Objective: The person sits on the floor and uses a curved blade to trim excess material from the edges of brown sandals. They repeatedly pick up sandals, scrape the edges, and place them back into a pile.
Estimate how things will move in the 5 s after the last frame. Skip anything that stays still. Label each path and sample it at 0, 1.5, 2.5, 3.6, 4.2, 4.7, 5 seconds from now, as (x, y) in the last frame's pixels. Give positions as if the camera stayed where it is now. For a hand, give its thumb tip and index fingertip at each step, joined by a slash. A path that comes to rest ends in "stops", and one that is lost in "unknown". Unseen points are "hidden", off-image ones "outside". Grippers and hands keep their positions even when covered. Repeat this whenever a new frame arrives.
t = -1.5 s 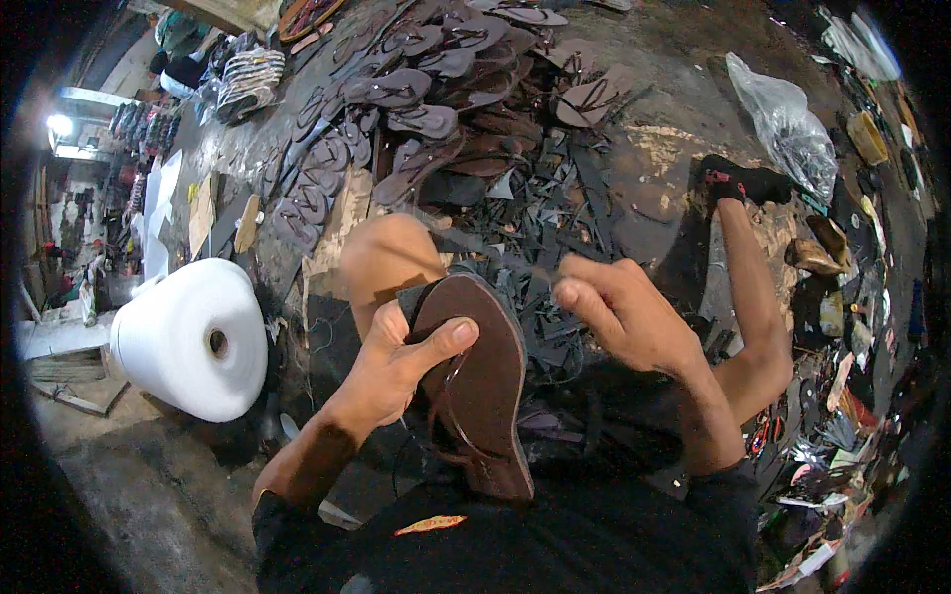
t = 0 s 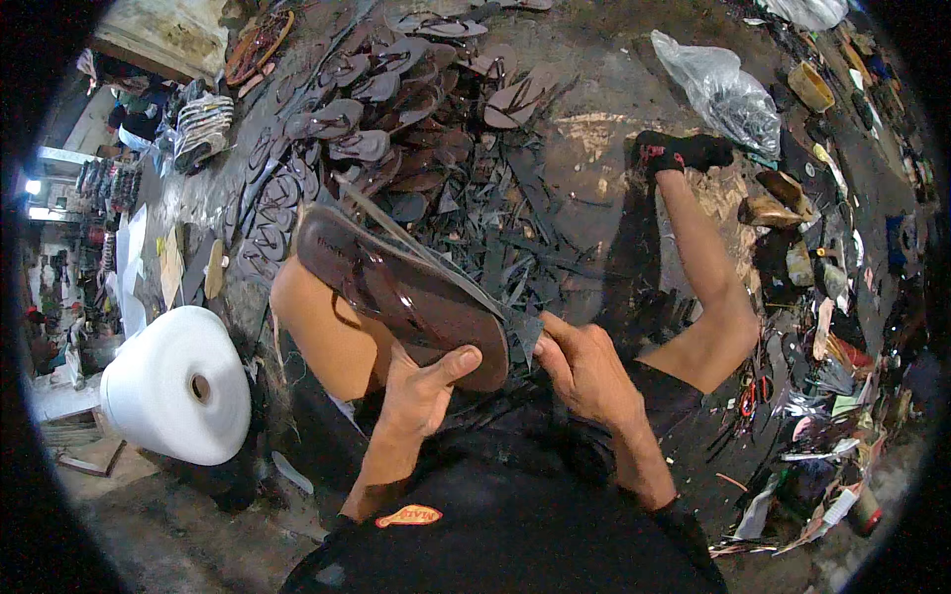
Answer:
long curved knife: (438, 267) (482, 102) hidden hidden (164, 70) hidden hidden
brown sandal: (401, 297) (445, 316) (366, 252) hidden hidden hidden hidden
long grey sheet of brown sandals: (276, 220) (276, 220) (276, 220) (262, 194) (100, 282) (100, 281) (126, 204)
left hand: (473, 354)/(455, 304) (463, 394)/(437, 326) (328, 144)/(362, 125) (231, 249)/(229, 266) unknown
right hand: (533, 346)/(541, 332) (450, 234)/(449, 236) (629, 240)/(610, 252) (575, 257)/(581, 281) (164, 159)/(165, 99) unknown

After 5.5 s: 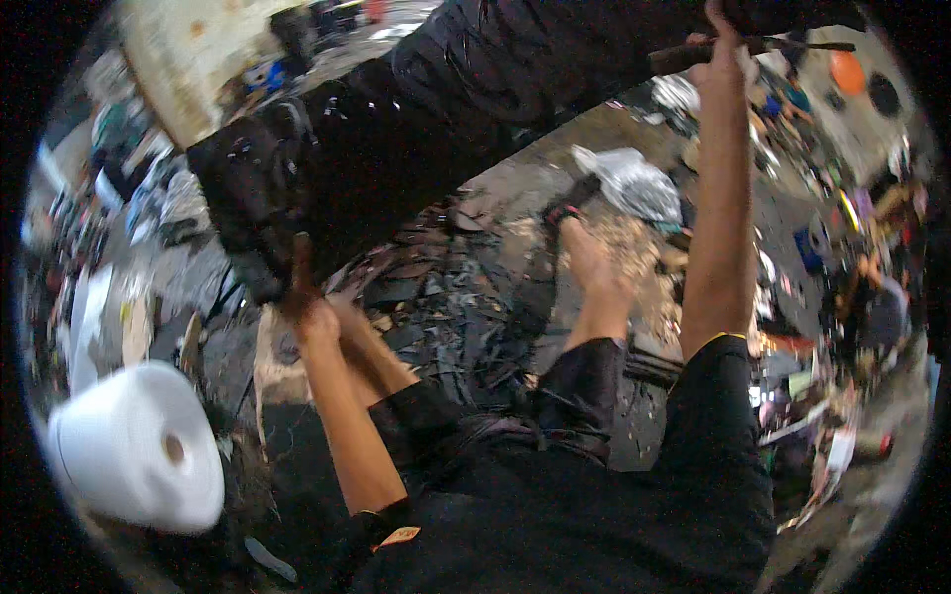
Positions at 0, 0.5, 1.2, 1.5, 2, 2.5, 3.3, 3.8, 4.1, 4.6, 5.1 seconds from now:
long curved knife: (765, 45) (759, 260) (637, 321) (691, 361) (685, 317) (518, 319) (467, 271) (560, 236) (587, 325) (515, 310) (482, 299)
long grey sheet of brown sandals: (483, 89) (614, 237) (651, 247) (638, 245) (619, 250) (609, 248) (604, 250) (612, 258) (613, 258) (600, 264) (601, 262)
brown sandal: hidden (514, 205) (537, 214) (547, 218) (517, 255) (517, 260) (520, 267) (502, 291) (498, 284) (493, 274) (494, 277)
brown sandal: hidden (541, 218) (568, 225) (581, 229) (553, 251) (552, 248) (553, 250) (538, 271) (537, 269) (535, 257) (535, 262)
left hand: (305, 251)/(281, 249) (519, 235)/(492, 235) (594, 189)/(578, 192) (540, 222)/(525, 204) (529, 277)/(525, 282) (503, 298)/(501, 316) (477, 319)/(475, 343) (488, 285)/(507, 304) (510, 294)/(495, 317) (503, 286)/(506, 291) (500, 288)/(503, 300)
right hand: (708, 3)/(715, 10) (733, 258)/(732, 268) (641, 375)/(639, 378) (675, 392)/(687, 386) (652, 369)/(659, 360) (539, 376)/(544, 392) (470, 299)/(475, 302) (557, 303)/(548, 319) (577, 357)/(573, 360) (536, 348)/(543, 368) (495, 353)/(499, 327)

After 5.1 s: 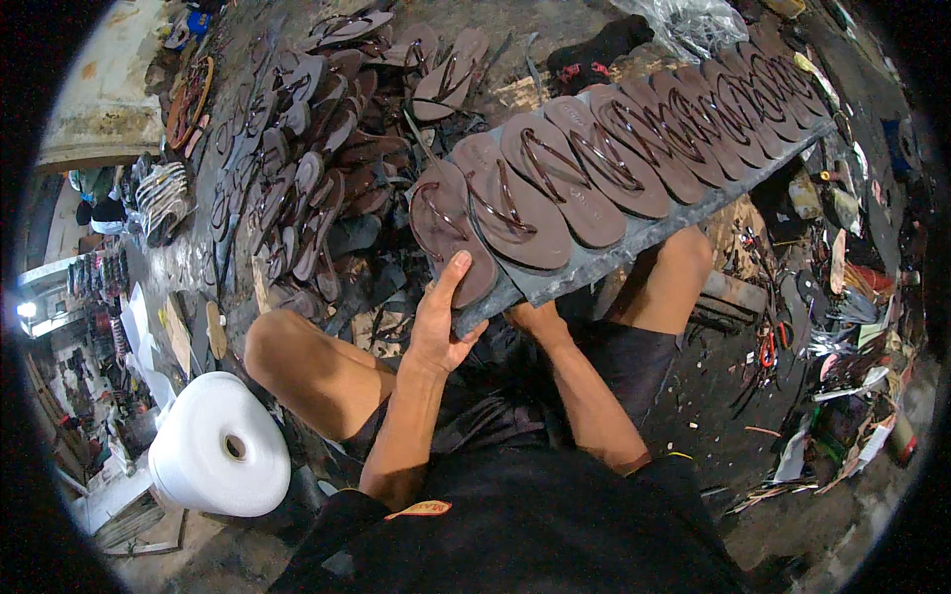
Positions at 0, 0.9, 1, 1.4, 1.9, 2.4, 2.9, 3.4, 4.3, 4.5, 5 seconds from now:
long curved knife: (468, 223) (456, 127) (434, 136) (440, 364) (412, 342) (448, 345) (485, 347) (431, 349) (398, 299) (429, 301) (388, 308)
long grey sheet of brown sandals: (642, 156) (665, 141) stops
brown sandal: (450, 235) (438, 364) (433, 384) (388, 452) (385, 440) (323, 354) (304, 335) (302, 347) (353, 351) (370, 357) (390, 374)
brown sandal: (511, 203) (519, 226) stops
left hand: (461, 256)/(472, 267) (414, 372)/(412, 346) (381, 359)/(387, 332) (323, 391)/(342, 364) (352, 386)/(359, 361) (298, 350)/(265, 330) (341, 348)/(350, 312) (352, 376)/(342, 343) (429, 406)/(400, 355) (389, 391)/(380, 363) (403, 413)/(386, 383)
right hand: (495, 294)/(496, 260) (410, 263)/(414, 260) (402, 289)/(410, 278) (523, 429)/(524, 415) (493, 399)/(507, 385) (423, 231)/(432, 257) (537, 431)/(546, 421) (515, 403)/(541, 377) (402, 356)/(417, 336) (455, 363)/(463, 349) (464, 360)/(475, 357)

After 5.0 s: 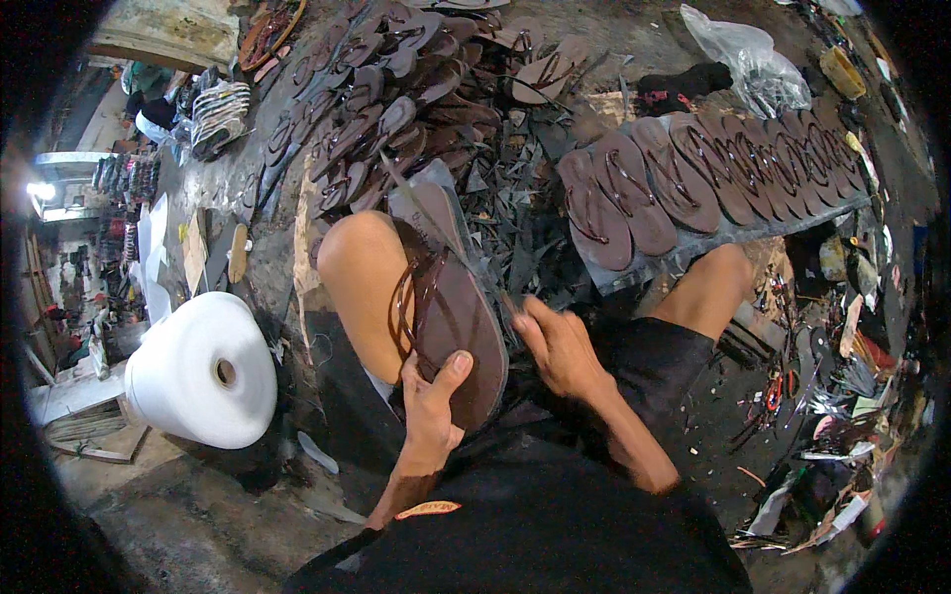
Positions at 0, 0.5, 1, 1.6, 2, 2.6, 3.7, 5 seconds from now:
long curved knife: (458, 252) (555, 132) (522, 360) (460, 272) (541, 217) (498, 254) (792, 270) hidden
long grey sheet of brown sandals: (721, 181) (721, 181) (721, 181) (721, 181) (721, 181) (721, 181) (732, 177) (691, 175)
brown sandal: (449, 312) (483, 337) (445, 382) (445, 373) (392, 204) (441, 259) hidden hidden
brown sandal: (596, 212) (596, 212) (596, 212) (596, 212) (596, 212) (596, 212) (595, 213) (547, 185)
left hand: (456, 352)/(438, 323) (475, 368)/(437, 295) (416, 301)/(443, 287) (451, 308)/(471, 272) (434, 212)/(432, 190) (480, 303)/(472, 275) (590, 229)/(590, 244) (543, 226)/(537, 238)
right hand: (520, 319)/(528, 322) (484, 251)/(478, 237) (571, 427)/(581, 417) (508, 280)/(519, 276) (549, 288)/(547, 290) (573, 346)/(591, 337) (733, 341)/(709, 342) (548, 241)/(543, 227)

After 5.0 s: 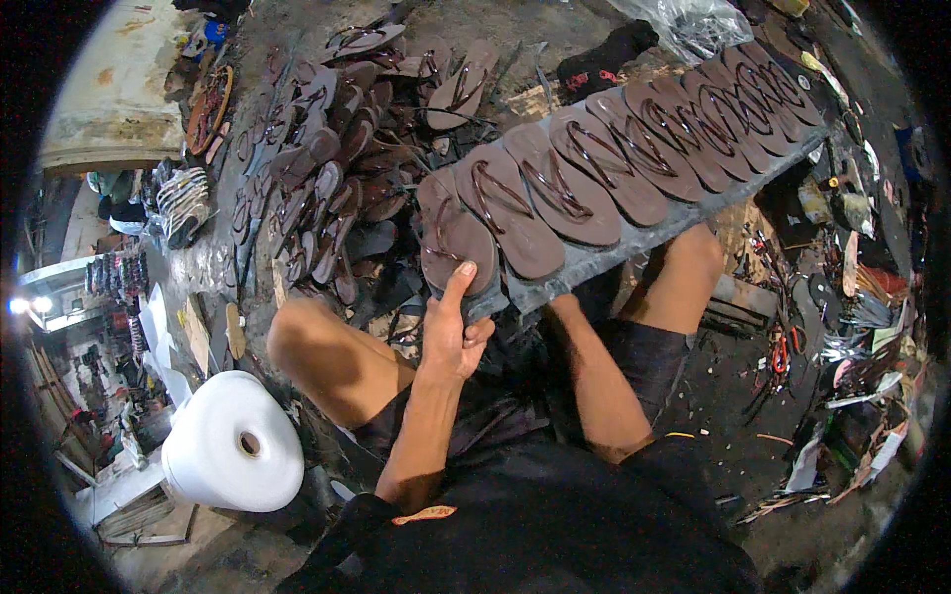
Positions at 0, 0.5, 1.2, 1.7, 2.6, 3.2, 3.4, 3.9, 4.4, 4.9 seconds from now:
long curved knife: hidden (474, 145) (474, 378) (447, 346) (384, 299) (522, 322) (498, 335) (455, 348) (691, 176) (455, 366)
long grey sheet of brown sandals: (632, 156) (658, 157) stops
brown sandal: (453, 235) (414, 334) (400, 446) (393, 429) (398, 418) (321, 321) (329, 311) (375, 354) (362, 396) (392, 457)
left hand: (469, 269)/(469, 280) (459, 413)/(437, 384) (362, 368)/(383, 345) (358, 358)/(382, 341) (388, 363)/(403, 340) (342, 330)/(340, 296) (348, 312)/(352, 286) (424, 386)/(411, 341) (335, 405)/(333, 374) (338, 383)/(356, 354)
right hand: (501, 264)/(494, 250) (414, 243)/(407, 250) (536, 426)/(548, 415) (519, 412)/(528, 402) (403, 298)/(422, 299) (553, 376)/(543, 361) (543, 416)/(544, 409) (538, 394)/(556, 385) (643, 281)/(620, 279) (527, 431)/(525, 412)

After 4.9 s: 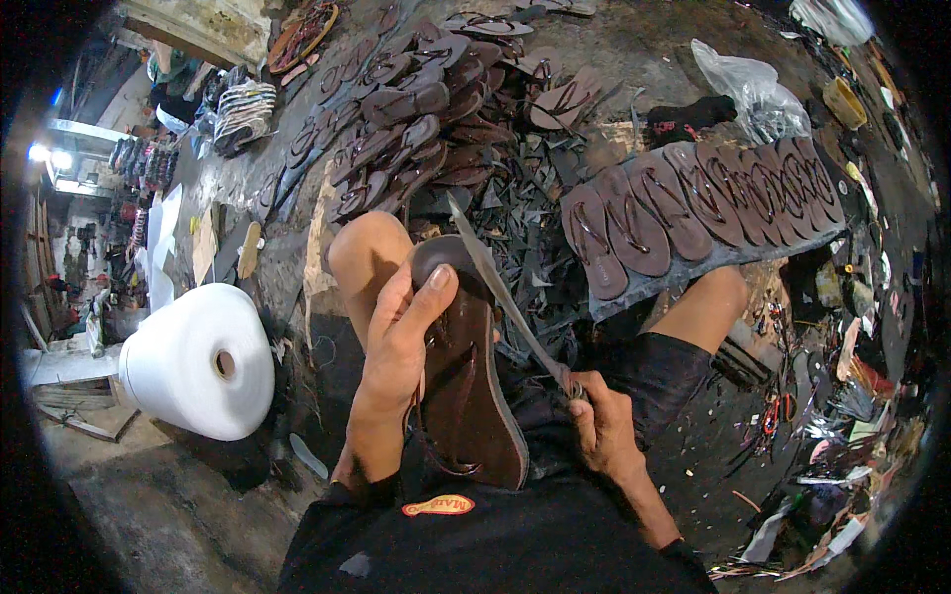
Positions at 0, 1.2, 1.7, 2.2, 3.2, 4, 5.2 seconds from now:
long curved knife: (517, 319) (532, 334) (535, 337) (513, 264) (720, 228) (496, 350) (525, 116)
brown sandal: (464, 368) (478, 370) (479, 371) (502, 378) (485, 241) (456, 377) (469, 297)
left hand: (437, 272)/(458, 256) (457, 278)/(481, 271) (464, 279)/(486, 268) (515, 301)/(522, 291) (350, 196)/(373, 187) (419, 284)/(441, 277) (488, 350)/(473, 307)
right hand: (569, 399)/(570, 382) (585, 413)/(590, 402) (585, 406)/(593, 395) (580, 350)/(585, 345) (593, 309)/(596, 301) (567, 425)/(566, 416) (547, 171)/(534, 198)

